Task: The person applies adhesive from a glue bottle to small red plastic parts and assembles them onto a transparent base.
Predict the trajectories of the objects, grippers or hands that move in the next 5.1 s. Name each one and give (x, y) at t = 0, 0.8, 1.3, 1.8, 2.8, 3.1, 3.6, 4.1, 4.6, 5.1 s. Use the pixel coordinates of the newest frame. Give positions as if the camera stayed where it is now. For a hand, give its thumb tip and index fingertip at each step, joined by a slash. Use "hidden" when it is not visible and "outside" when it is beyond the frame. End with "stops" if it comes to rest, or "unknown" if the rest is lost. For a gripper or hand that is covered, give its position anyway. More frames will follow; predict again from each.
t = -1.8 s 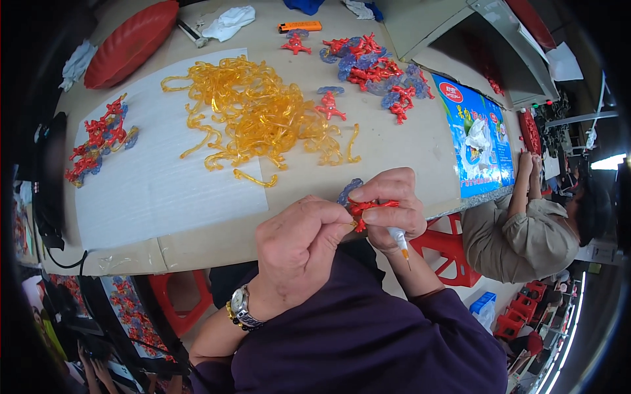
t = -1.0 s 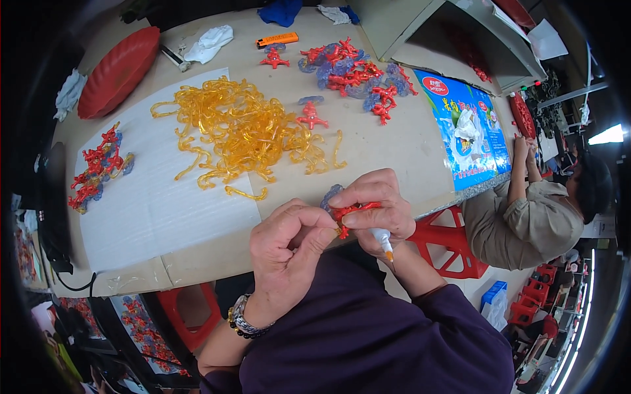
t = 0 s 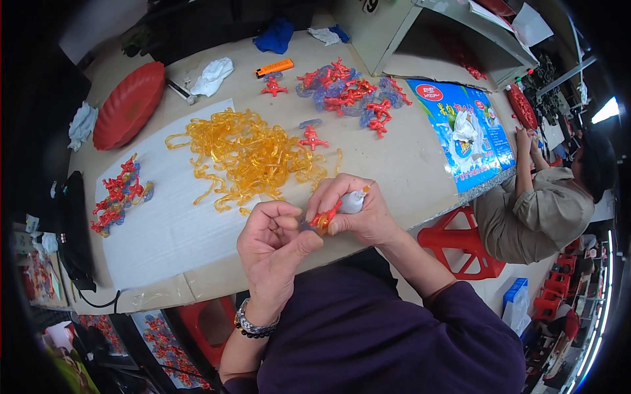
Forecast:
white glue bottle: (352, 202) (370, 214) (355, 215) (352, 214) (352, 204) (351, 209) (354, 214) stops
red figurine on translucent base: (319, 221) (291, 216) (301, 219) (313, 232) (312, 229) (311, 230) (316, 231) (320, 232) (317, 231) (310, 226)
left hand: (316, 231)/(297, 210) (309, 227)/(296, 192) (300, 221)/(304, 205) (295, 215)/(312, 212) (294, 217)/(310, 217) (292, 217)/(307, 214) (297, 217)/(311, 215) (303, 220)/(317, 218) (298, 218)/(312, 215) (288, 217)/(306, 211)
right hand: (328, 232)/(326, 213) (330, 219)/(336, 199) (322, 216)/(326, 208) (322, 212)/(329, 212) (324, 209)/(326, 206) (320, 216)/(321, 210) (323, 216)/(329, 212) (326, 219)/(329, 216) (323, 219)/(327, 213) (322, 222)/(322, 200)

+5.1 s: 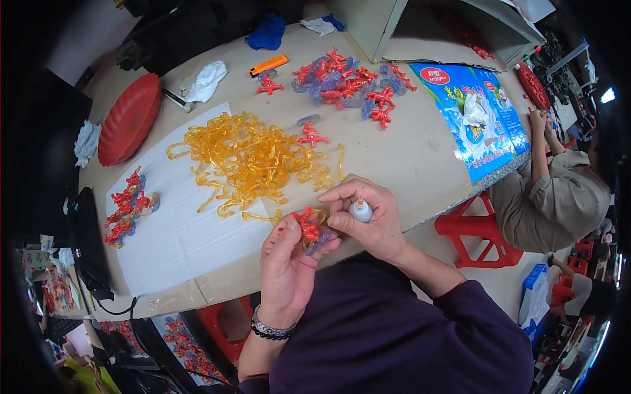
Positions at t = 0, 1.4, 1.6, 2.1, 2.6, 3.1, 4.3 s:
white glue bottle: (361, 211) (386, 193) (381, 189) (339, 118) (352, 104) (324, 213) (364, 205)
red figurine on translucent base: (310, 230) (123, 252) stops
red figurine on translucent base: (312, 133) (312, 133) (312, 133) (312, 133) (325, 124) (286, 232) (270, 236)
left hand: (290, 220)/(308, 212) (130, 243)/(123, 242) (126, 246)/(120, 244) (130, 265)/(107, 258) (228, 237)/(214, 219) (295, 237)/(276, 217) (275, 242)/(270, 224)
right hand: (326, 223)/(325, 199) (358, 202)/(354, 179) (354, 199)/(348, 178) (328, 124)/(325, 108) (330, 116)/(329, 108) (297, 230)/(298, 218) (352, 219)/(363, 189)

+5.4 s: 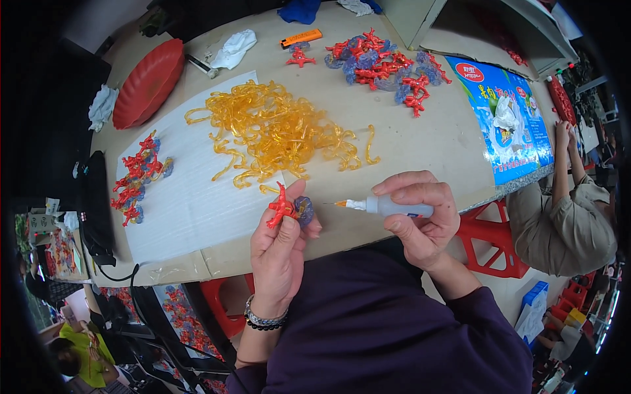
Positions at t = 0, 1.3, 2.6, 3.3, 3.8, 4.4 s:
white glue bottle: (396, 206) (384, 216) (359, 235) (357, 235) (428, 148) (388, 144)
red figurine on translucent base: (288, 208) hidden (310, 215) (312, 214) (309, 220) (308, 220)
right hand: (382, 220)/(397, 194) (369, 227)/(379, 210) (352, 256)/(366, 240) (351, 255)/(364, 242) (412, 158)/(423, 133) (387, 138)/(377, 130)

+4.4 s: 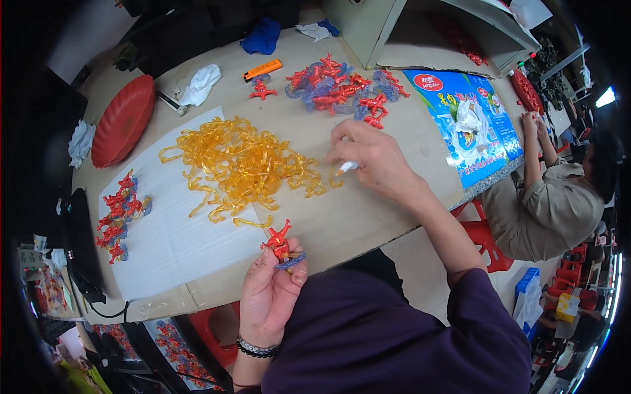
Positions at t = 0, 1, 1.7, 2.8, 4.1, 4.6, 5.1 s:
white glue bottle: (351, 165) (362, 216) (384, 203) (349, 222) (348, 250) (347, 243) (342, 259)
red figurine on translucent base: (282, 246) (266, 227) (271, 234) (293, 240) (294, 231) (302, 205) (300, 213)
curved yellow plastic piece: (334, 175) (313, 230) (326, 212) (296, 259) (296, 258) (296, 231) (288, 241)
left hand: (262, 248)/(289, 239) (247, 233)/(271, 218) (254, 243)/(277, 227) (281, 245)/(295, 233) (278, 241)/(300, 226) (296, 241)/(293, 225) (288, 243)/(274, 229)
right hand: (350, 160)/(338, 154) (337, 217)/(335, 225) (346, 209)/(345, 203) (316, 244)/(312, 236) (311, 244)/(314, 227) (319, 217)/(323, 204) (313, 231)/(315, 221)

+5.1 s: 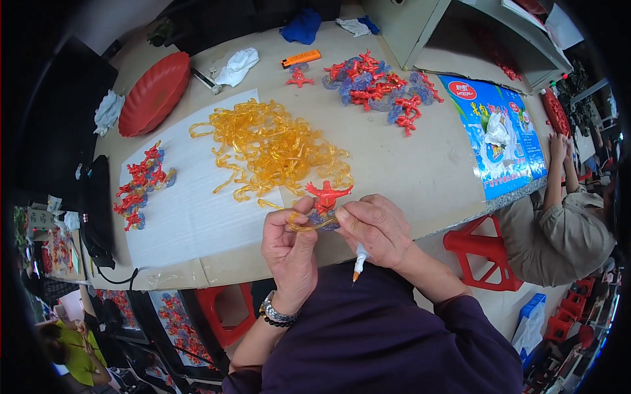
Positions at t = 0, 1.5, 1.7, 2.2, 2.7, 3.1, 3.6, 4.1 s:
white glue bottle: (362, 252) (363, 272) (361, 269) (353, 273) (356, 282) (353, 281) (352, 277) (360, 251)
red figurine on translucent base: (326, 201) (324, 216) (324, 215) (317, 217) (318, 220) (314, 222) (312, 221) (313, 211)
left hand: (310, 229)/(298, 214) (302, 228)/(303, 216) (302, 224)/(303, 214) (298, 225)/(303, 215) (297, 228)/(306, 212) (292, 227)/(305, 218) (289, 225)/(305, 218) (291, 216)/(309, 210)
right hand: (336, 221)/(341, 210) (340, 235)/(346, 227) (339, 235)/(344, 227) (331, 239)/(334, 232) (334, 246)/(335, 240) (331, 245)/(332, 238) (328, 241)/(331, 235) (319, 242)/(325, 224)

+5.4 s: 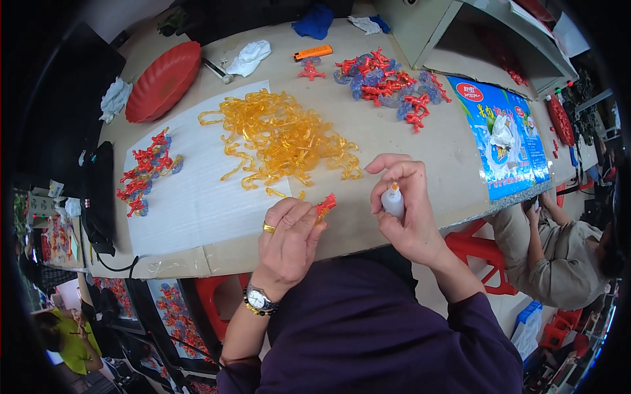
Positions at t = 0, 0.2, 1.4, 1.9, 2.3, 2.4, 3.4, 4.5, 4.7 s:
white glue bottle: (392, 202) (396, 200) (356, 216) (367, 207) (397, 179) (391, 179) (388, 230) (396, 262) (400, 266)
red figurine on translucent base: (324, 207) (320, 206) (324, 209) (324, 208) (326, 205) (327, 205) (354, 220) (356, 234) (360, 238)
curved yellow plastic piece: (320, 214) (323, 215) (331, 220) (330, 219) (322, 214) (314, 210) (338, 225) (341, 237) (346, 242)
left hand: (320, 219)/(308, 212) (314, 220)/(310, 213) (315, 231)/(316, 217) (316, 228)/(317, 217) (321, 223)/(318, 217) (322, 220)/(313, 215) (338, 237)/(325, 218) (331, 233)/(333, 227) (340, 240)/(339, 235)
right hand: (377, 208)/(382, 179) (395, 202)/(389, 183) (378, 228)/(372, 217) (390, 220)/(384, 209) (397, 187)/(386, 155) (389, 188)/(382, 162) (343, 231)/(352, 211) (361, 239)/(359, 232) (366, 245)/(361, 238)

